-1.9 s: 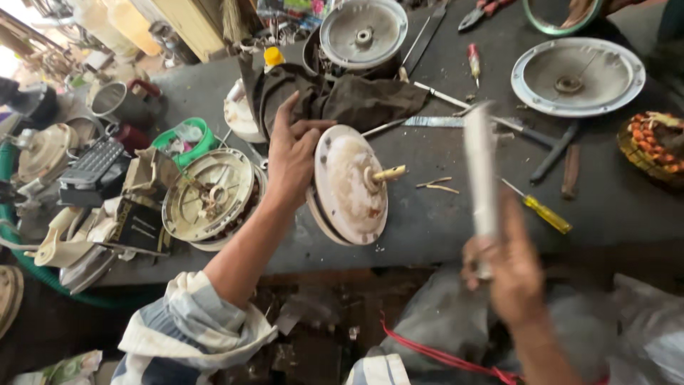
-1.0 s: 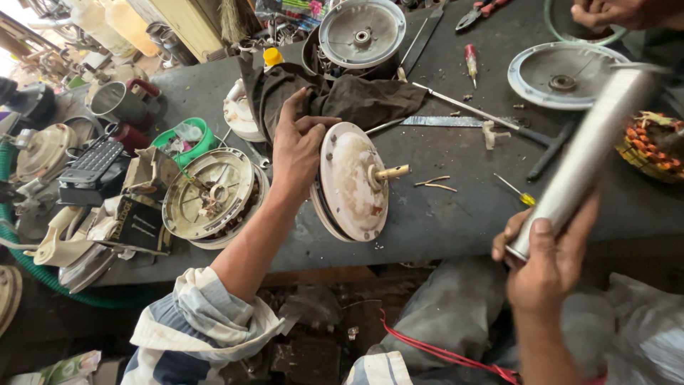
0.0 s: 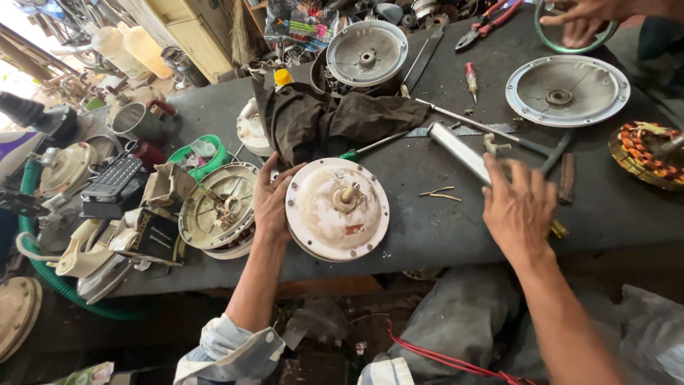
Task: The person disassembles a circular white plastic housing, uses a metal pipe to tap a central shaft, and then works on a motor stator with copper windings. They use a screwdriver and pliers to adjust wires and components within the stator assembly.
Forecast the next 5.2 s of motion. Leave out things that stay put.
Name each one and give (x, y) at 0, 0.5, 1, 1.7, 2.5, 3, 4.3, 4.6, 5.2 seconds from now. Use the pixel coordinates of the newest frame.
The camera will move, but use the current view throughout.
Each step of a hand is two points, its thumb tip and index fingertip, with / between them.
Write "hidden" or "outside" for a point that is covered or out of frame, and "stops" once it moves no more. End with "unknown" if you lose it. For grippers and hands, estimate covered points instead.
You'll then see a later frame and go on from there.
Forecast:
white round motor housing cover: (338, 207) (341, 204) (357, 188) (354, 183) (345, 183) (347, 183) (345, 183) (345, 181) (337, 180)
left hand: (291, 175)/(276, 154) (308, 158)/(302, 131) (341, 133)/(350, 118) (348, 135)/(358, 117) (349, 145)/(359, 120) (350, 144)/(358, 117) (350, 161)/(366, 123) stops
right hand: (483, 190)/(486, 156) (354, 221)/(367, 187) (390, 191)/(387, 177) (382, 186)/(374, 182) (363, 168)/(362, 162) (366, 175)/(367, 173) (362, 175)/(367, 166) (354, 167)/(360, 160) (331, 162)/(334, 143)

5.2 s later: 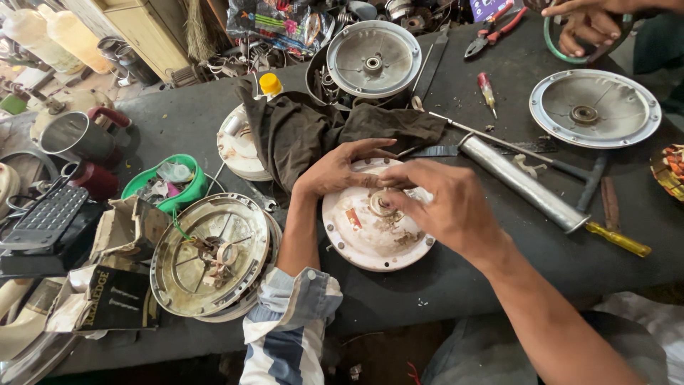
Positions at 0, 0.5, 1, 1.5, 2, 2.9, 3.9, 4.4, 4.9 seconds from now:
left hand: (381, 189)/(396, 141) (382, 188)/(395, 140) (384, 187)/(396, 140) (384, 187)/(397, 141) (385, 188)/(397, 141) (385, 187)/(396, 142) (386, 189)/(399, 142) (388, 190)/(402, 140) (390, 176)/(400, 140)
right hand: (385, 197)/(388, 173) (398, 199)/(390, 173) (399, 209)/(397, 185) (409, 197)/(408, 187) (408, 184)/(410, 175) (390, 168)/(390, 157) (404, 179)/(409, 175) (394, 190)/(402, 181) (417, 230)/(426, 175)

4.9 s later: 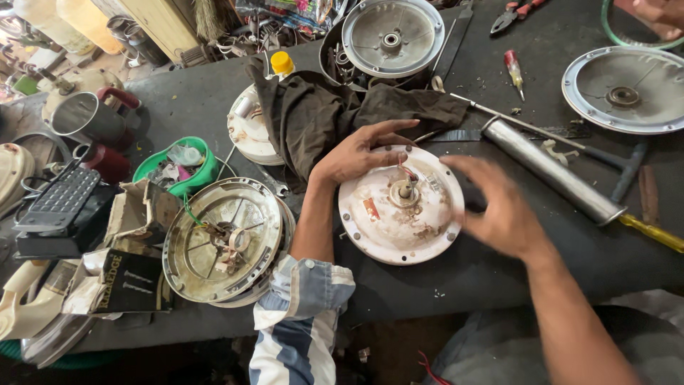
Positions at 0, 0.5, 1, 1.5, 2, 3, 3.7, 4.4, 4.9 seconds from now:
silver metal pipe: (553, 171) (553, 171) (553, 171) (553, 171) (553, 171) (611, 160) outside (576, 218) (604, 222)
white round motor housing cover: (401, 204) (412, 210) (429, 215) (430, 217) (436, 213) (487, 197) (532, 201) (542, 198) (573, 202)
left hand: (404, 160)/(416, 121) (408, 144)/(418, 123) (418, 214)/(443, 136) (435, 212)/(445, 117) (441, 212)/(453, 110) (492, 202)/(478, 112) (533, 211)/(575, 118) (536, 209)/(580, 116) (587, 214)/(681, 148)
right hand: (433, 217)/(443, 159) (443, 271)/(455, 173) (464, 279)/(479, 179) (462, 278)/(478, 179) (470, 276)/(481, 179) (615, 208)/(650, 170) (663, 286)/outside (572, 281)/(599, 233) (590, 279)/(627, 236)

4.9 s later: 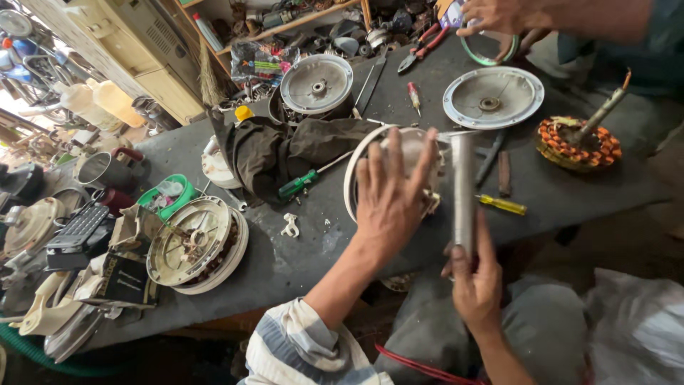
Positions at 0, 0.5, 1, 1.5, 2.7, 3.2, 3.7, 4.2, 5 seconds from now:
silver metal pipe: (463, 201) (441, 194) (450, 200) (477, 189) (464, 138) stops
white round motor housing cover: (398, 180) (390, 176) (389, 181) (381, 178) (380, 199) (376, 200) (373, 193) (320, 164) (261, 193)
left hand: (426, 190)/(432, 132) (406, 193)/(409, 123) (412, 195)/(408, 125) (391, 188)/(358, 116) (349, 181)/(337, 139) (346, 175)/(342, 146) (340, 168)/(342, 143) (286, 152)/(279, 118) (224, 153)/(261, 154)
right hand: (452, 246)/(479, 210) (436, 244)/(457, 208) (439, 247)/(471, 208) (452, 242)/(483, 201) (423, 202)/(431, 181) (424, 204)/(419, 183) (427, 184)/(422, 167) (353, 164)/(357, 127) (278, 232)/(253, 210)

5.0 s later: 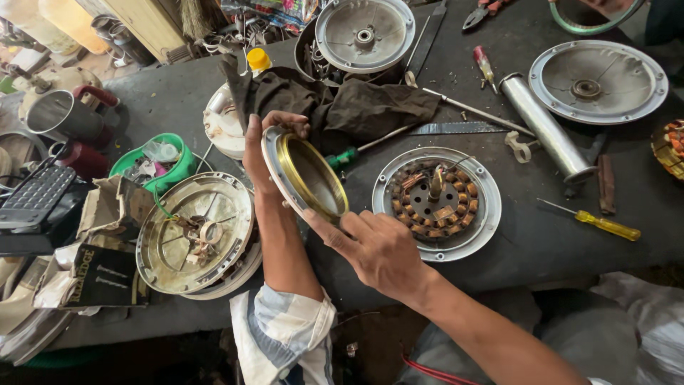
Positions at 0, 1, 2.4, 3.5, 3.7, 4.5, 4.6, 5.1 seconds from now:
white round motor housing cover: (306, 176) (315, 187) (323, 186) (344, 184) stops
copper-wound stator in round housing base: (436, 203) (437, 200) (500, 183) stops
left hand: (249, 114)/(298, 120) (275, 135)/(293, 100) (267, 118)/(276, 108) (330, 136)/(312, 109) (392, 131)/(380, 100) (499, 234)/(497, 145) stops
right hand: (334, 233)/(309, 207) (419, 260)/(396, 243) (559, 230)/(555, 220) (556, 236)/(555, 216) (554, 235)/(553, 215) (509, 195)/(515, 184) stops

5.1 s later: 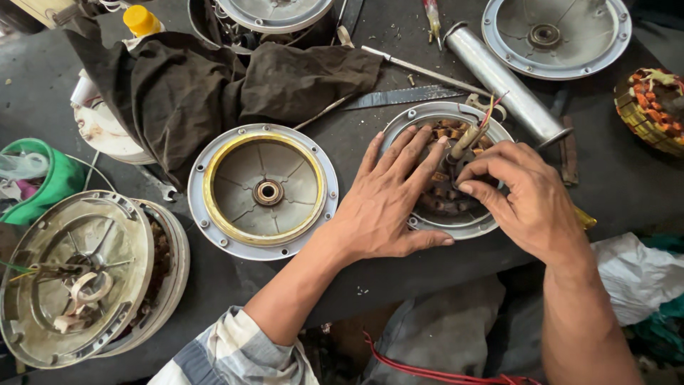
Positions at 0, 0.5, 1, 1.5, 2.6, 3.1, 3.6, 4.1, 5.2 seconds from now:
red-capped tester screwdriver: (433, 18) (433, 18) (433, 18) (433, 18) (433, 18) (433, 18) (433, 18) (433, 18) (588, 143)
left hand: (452, 243)/(441, 137) (450, 246)/(441, 138) (451, 244)/(440, 138) (453, 242)/(440, 139) (448, 246)/(437, 140) (454, 221)/(442, 125) (450, 218)/(440, 125) (444, 212)/(438, 122) (443, 213)/(435, 120)
right hand: (462, 188)/(468, 174) (515, 162)/(513, 157) (476, 197)/(478, 179) (482, 194)/(487, 178) (496, 178)/(495, 165) (532, 160)/(530, 144) (548, 169)/(545, 153) (521, 90)/(521, 71) (573, 154)/(624, 119)

